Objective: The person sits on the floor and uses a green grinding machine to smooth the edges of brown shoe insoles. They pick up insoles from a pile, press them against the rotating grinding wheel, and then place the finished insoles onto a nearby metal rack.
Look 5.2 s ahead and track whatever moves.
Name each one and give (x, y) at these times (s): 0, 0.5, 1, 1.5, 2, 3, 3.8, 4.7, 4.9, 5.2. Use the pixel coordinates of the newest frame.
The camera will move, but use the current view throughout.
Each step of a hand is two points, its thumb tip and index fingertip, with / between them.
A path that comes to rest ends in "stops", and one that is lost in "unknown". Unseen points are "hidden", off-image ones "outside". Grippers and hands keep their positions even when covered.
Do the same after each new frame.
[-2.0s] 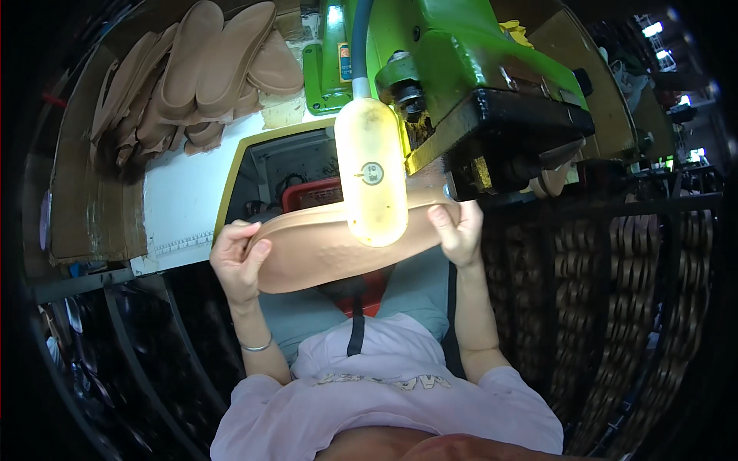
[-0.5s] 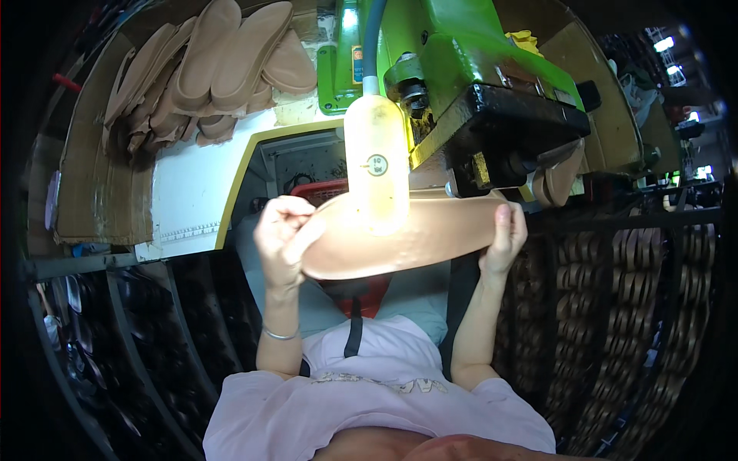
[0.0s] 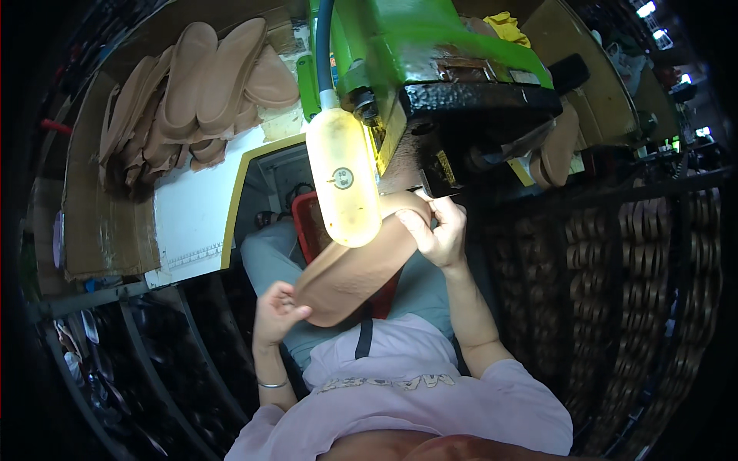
brown shoe insole: (361, 263) (381, 266) (388, 268) (612, 169) (602, 153) (570, 146) stops
brown shoe insole: (231, 73) (231, 73) (231, 73) (231, 73) (217, 120) (419, 256) (450, 227) (366, 255) (386, 259) (407, 257)
left hand: (310, 309)/(301, 290) (391, 251)/(379, 220) (364, 246)/(352, 230) (219, 124)/(200, 116) (189, 157)/(176, 144) (418, 226)/(408, 215) (399, 238)/(390, 209) (336, 306)/(330, 283) (378, 247)/(371, 220) (386, 237)/(376, 218)
right hand: (400, 213)/(412, 199) (410, 218)/(428, 200) (377, 224)/(406, 206) (598, 237)/(595, 228) (581, 184)/(569, 177) (397, 314)/(393, 287) (516, 234)/(523, 219) (406, 213)/(412, 174) (385, 214)/(399, 173) (420, 299)/(421, 280)

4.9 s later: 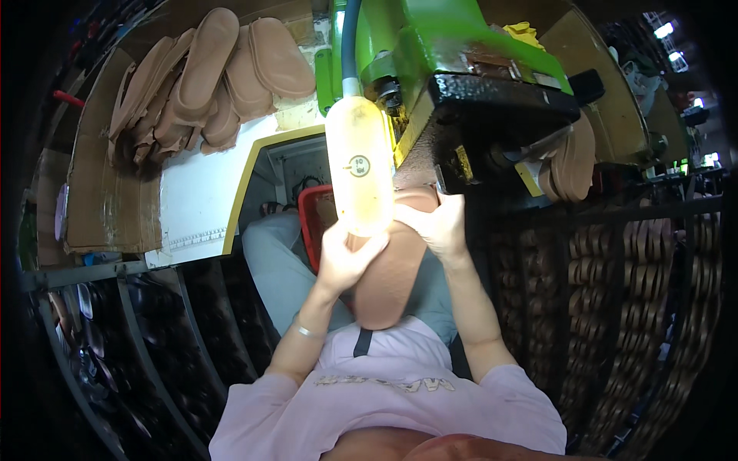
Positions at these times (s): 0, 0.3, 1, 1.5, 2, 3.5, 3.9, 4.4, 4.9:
brown shoe insole: (392, 256) (413, 255) (407, 222) (342, 247) (484, 250) (558, 108) (560, 119) stops
brown shoe insole: (283, 58) (283, 58) (283, 58) (283, 58) (283, 58) (262, 155) (355, 265) (412, 275) (416, 265)
left hand: (383, 245)/(378, 217) (392, 235)/(384, 216) (333, 228)/(327, 211) (283, 284)/(271, 278) (384, 286)/(381, 270) (245, 207)/(247, 200) (324, 305)/(317, 284) (426, 237)/(415, 225) (403, 226)/(398, 221)
right hand: (394, 212)/(411, 173) (420, 301)/(422, 282) (502, 179)/(502, 164) (394, 216)/(416, 182) (493, 226)/(499, 196) (559, 138)/(572, 131) (384, 255)/(385, 228) (397, 314)/(400, 279) (421, 332)/(422, 316)

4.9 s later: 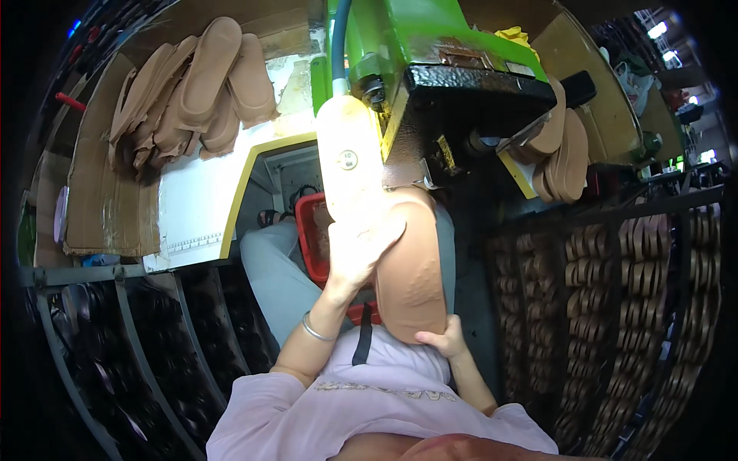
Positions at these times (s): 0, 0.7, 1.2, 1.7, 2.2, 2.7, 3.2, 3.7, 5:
brown shoe insole: (409, 265) (428, 223) (342, 242) (392, 254) (434, 244) (378, 235) (359, 257) (598, 163) (580, 147)
brown shoe insole: (210, 70) (210, 70) (210, 70) (210, 70) (210, 70) (210, 70) (210, 70) (210, 70) (354, 290)
left hand: (397, 228)/(392, 223) (379, 229)/(370, 206) (283, 265)/(273, 244) (401, 223)/(396, 199) (382, 229)/(372, 209) (310, 245)/(303, 226) (335, 307)/(326, 296) (253, 148)/(243, 133) (258, 271)/(278, 224)
right hand: (418, 335)/(418, 319) (520, 178)/(519, 162) (433, 203)/(441, 183) (415, 214)/(428, 191) (479, 285)/(481, 272) (467, 193)/(468, 175) (382, 222)/(399, 186) (623, 229)/(634, 224) (582, 124)/(594, 118)

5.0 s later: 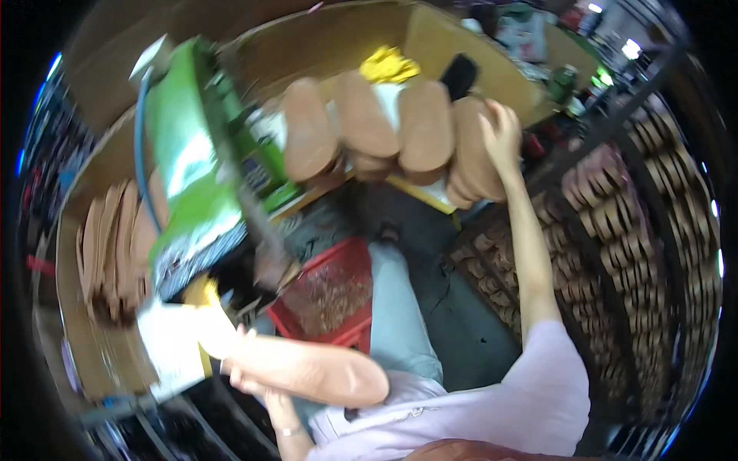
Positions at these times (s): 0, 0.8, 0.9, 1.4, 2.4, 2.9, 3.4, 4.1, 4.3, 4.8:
brown shoe insole: (307, 369) (326, 344) (326, 342) (355, 297) (320, 334) (359, 290) (250, 340) (421, 257) (368, 120) hidden
brown shoe insole: (150, 225) (150, 225) (150, 225) (150, 225) (150, 225) (150, 225) (150, 225) (150, 225) (149, 219) (155, 315)
left hand: (236, 372)/(240, 328) (323, 299)/(313, 288) (320, 304)/(309, 290) (310, 315)/(296, 297) (317, 308)/(306, 293) (309, 308)/(295, 292) (224, 356)/(219, 349) (210, 287)/(191, 276) (164, 246)/(140, 236) (199, 337)/(164, 323)
right hand: (480, 116)/(490, 103) (368, 378)/(362, 358) (374, 377)/(368, 359) (439, 262)/(448, 242) (349, 344)/(352, 310) (443, 234)/(444, 219) (326, 296)/(324, 266) (500, 219)/(503, 202) (428, 170)/(429, 150) (334, 264)/(322, 259)

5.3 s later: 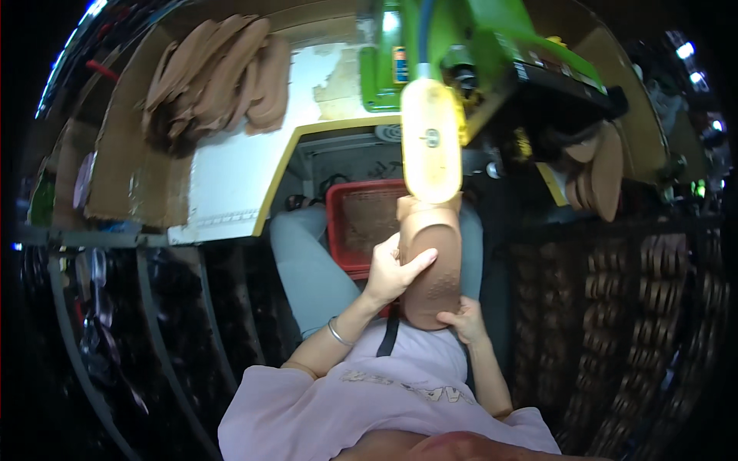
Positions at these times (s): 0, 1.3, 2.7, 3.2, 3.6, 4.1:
brown shoe insole: (430, 263) (470, 218) (464, 251) (454, 221) (389, 234) (533, 231)
left hand: (433, 252)/(427, 229) (417, 224)/(410, 196) (427, 221)/(420, 200) (380, 228)/(370, 206) (314, 265)/(301, 261) (356, 207)/(342, 186)
right hand: (437, 313)/(439, 293) (554, 175)/(559, 165) (487, 310)/(489, 298) (536, 194)/(533, 182) (447, 212)/(456, 177) (594, 207)/(596, 198)

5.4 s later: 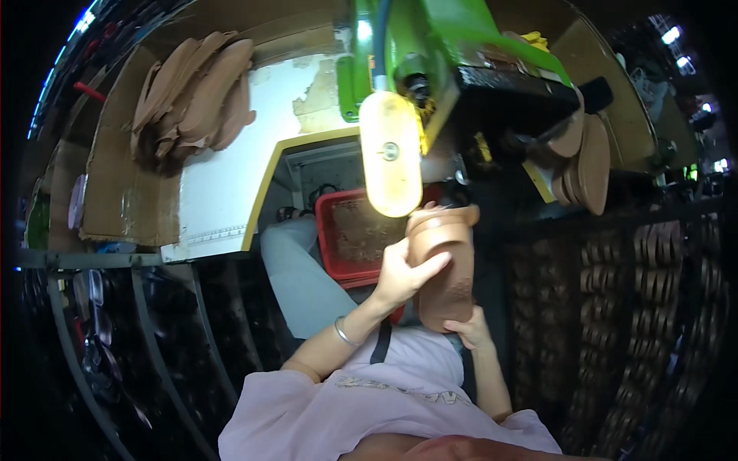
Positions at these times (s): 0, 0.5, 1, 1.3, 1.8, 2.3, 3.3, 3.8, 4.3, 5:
brown shoe insole: (444, 265) (425, 261) (459, 218) (398, 231) (395, 255) (440, 261) (392, 256) (615, 197) (588, 120) (629, 167)
left hand: (440, 254)/(433, 231) (412, 222)/(409, 213) (401, 225)/(392, 201) (330, 241)/(319, 216) (389, 263)/(384, 229) (418, 229)/(410, 205) (355, 302)/(349, 290) (388, 385)/(390, 368) (429, 302)/(423, 285) (451, 289)/(444, 274)
right hand: (443, 323)/(444, 300) (439, 325)/(439, 309) (547, 194)/(552, 181) (495, 187)/(501, 173) (415, 205)/(427, 191) (459, 317)/(461, 299) (416, 220)/(439, 176) (640, 225)/(650, 220) (563, 147)/(572, 152) (613, 195)/(615, 189)

